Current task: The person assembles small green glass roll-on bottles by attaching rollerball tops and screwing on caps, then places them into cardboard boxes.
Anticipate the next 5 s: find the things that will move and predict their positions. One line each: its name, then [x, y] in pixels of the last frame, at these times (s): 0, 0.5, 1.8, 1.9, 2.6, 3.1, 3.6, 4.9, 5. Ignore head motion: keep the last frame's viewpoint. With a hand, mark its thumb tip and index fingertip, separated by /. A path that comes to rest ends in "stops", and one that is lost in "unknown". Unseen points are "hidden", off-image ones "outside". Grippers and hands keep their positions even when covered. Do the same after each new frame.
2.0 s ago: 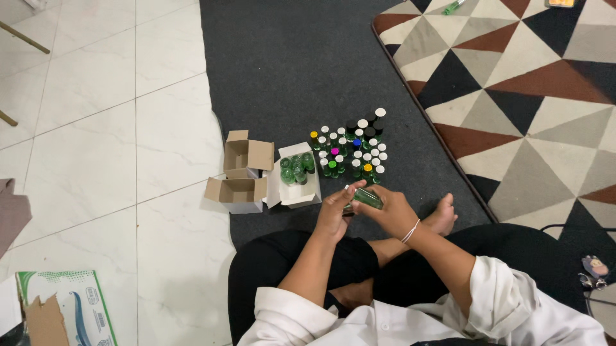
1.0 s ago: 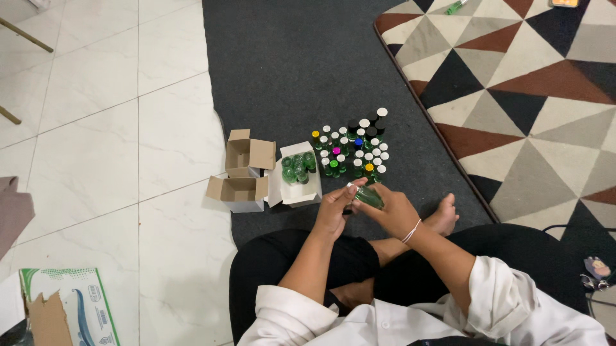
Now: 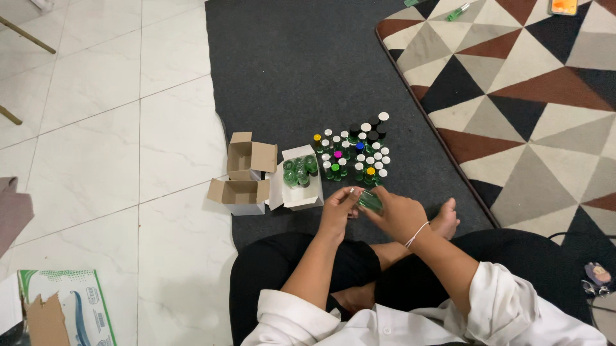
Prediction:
green glass bottle (silver-capped): [370, 201] [375, 201] [385, 192] [384, 193] [379, 197] [371, 200] stops
silver bottle cap: hidden hidden [346, 202] [341, 202] [346, 207] hidden hidden [352, 216] hidden

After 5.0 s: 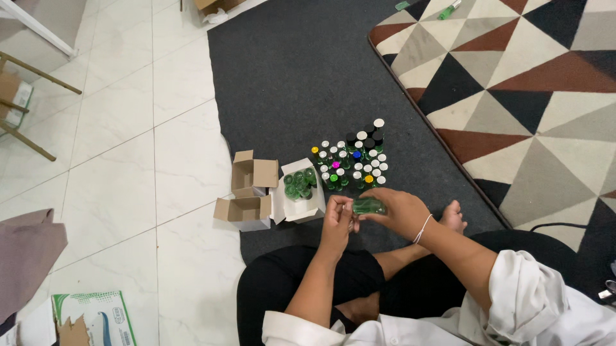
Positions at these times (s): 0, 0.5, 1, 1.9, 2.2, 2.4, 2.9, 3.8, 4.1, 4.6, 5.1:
green glass bottle (silver-capped): [368, 206] [371, 207] [369, 210] [379, 199] [379, 199] [377, 201] [377, 199] [375, 212] [359, 212] [298, 183] [310, 184]
silver bottle cap: hidden hidden hidden [338, 213] [335, 203] [332, 198] [350, 198] [359, 207] [370, 204] [319, 179] hidden
left hand: [349, 202]/[351, 202] [350, 203]/[352, 205] [352, 204]/[354, 206] [339, 206]/[332, 196] [339, 209]/[332, 191] [337, 201]/[332, 189] [345, 198]/[349, 187] [354, 199]/[358, 196] [344, 200]/[361, 199] [289, 185]/[280, 171] [309, 189]/[308, 169]
right hand: [365, 216]/[362, 196] [361, 217]/[364, 207] [365, 221]/[364, 202] [369, 202]/[371, 205] [368, 203]/[370, 205] [367, 204]/[369, 204] [366, 206]/[368, 198] [362, 225]/[362, 208] [366, 221]/[363, 198] [363, 208]/[362, 188] [362, 219]/[358, 207]

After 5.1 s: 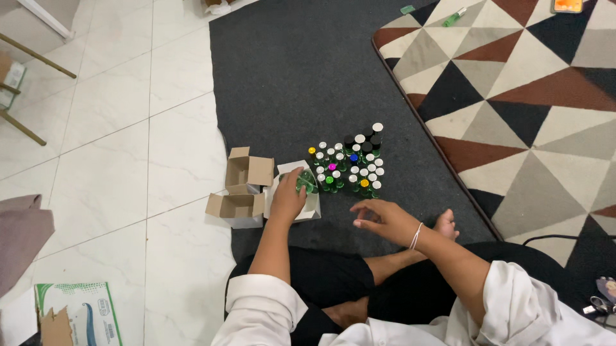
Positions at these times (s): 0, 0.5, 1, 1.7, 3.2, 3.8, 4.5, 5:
green glass bottle (silver-capped): [304, 184] [297, 184] [295, 186] [292, 186] [284, 191] stops
green glass bottle (black-capped): hidden hidden hidden hidden [374, 150] [374, 150] [387, 156] [389, 162]
black bottle cap: hidden hidden hidden hidden [376, 142] [376, 145] [392, 147] [397, 148]
left hand: [303, 189]/[303, 169] [303, 193]/[307, 168] [305, 190]/[307, 178] [307, 193]/[304, 183] [334, 226]/[336, 223] [332, 226]/[335, 224] [332, 227]/[334, 225] [328, 236]/[330, 235]
right hand: [354, 222]/[351, 210] [354, 224]/[350, 212] [354, 224]/[350, 213] [360, 222]/[358, 213] [388, 151]/[381, 137] [384, 157]/[379, 143] [388, 155]/[394, 146] [391, 152]/[406, 140]

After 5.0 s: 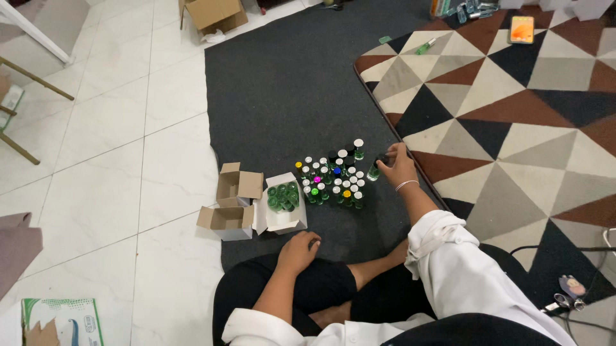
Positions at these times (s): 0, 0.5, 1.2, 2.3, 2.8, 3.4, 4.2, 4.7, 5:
green glass bottle (black-capped): [374, 172] [390, 183] [345, 236] [324, 221] [321, 221] [324, 227] [333, 220] [333, 224] [327, 224]
black bottle cap: [382, 160] [389, 162] [340, 213] [324, 203] [322, 204] [298, 201] hidden hidden hidden
left hand: [318, 242]/[320, 241] [318, 245]/[319, 243] [317, 230]/[327, 224] [317, 200]/[333, 198] [317, 200]/[329, 196] [291, 200]/[297, 198] [323, 203]/[325, 199] [326, 207]/[328, 206] [325, 205]/[327, 206]
right hand: [376, 163]/[390, 153] [397, 156]/[385, 160] [341, 222]/[344, 220] [326, 219]/[322, 218] [323, 220]/[320, 219] [325, 225]/[319, 216] [333, 215]/[329, 207] [333, 215]/[328, 211] [329, 217]/[324, 209]

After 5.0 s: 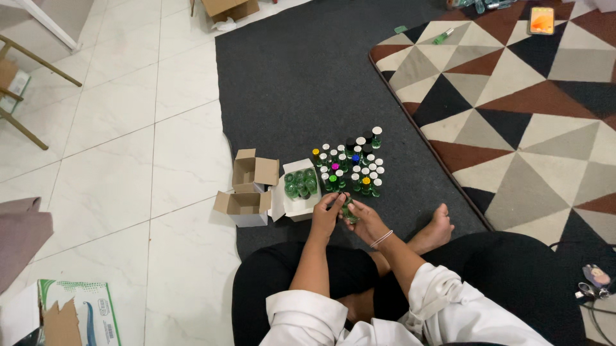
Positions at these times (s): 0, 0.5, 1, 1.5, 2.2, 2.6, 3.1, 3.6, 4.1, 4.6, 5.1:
right hand: [348, 205]/[342, 197] [347, 203]/[345, 197] [352, 197]/[346, 204] [343, 209]/[348, 207] [343, 209]/[349, 202] [349, 202]/[343, 208] [344, 207]/[345, 203] [344, 208]/[352, 197] [349, 203]/[349, 207] [343, 212]/[351, 199] [352, 203]/[350, 202]

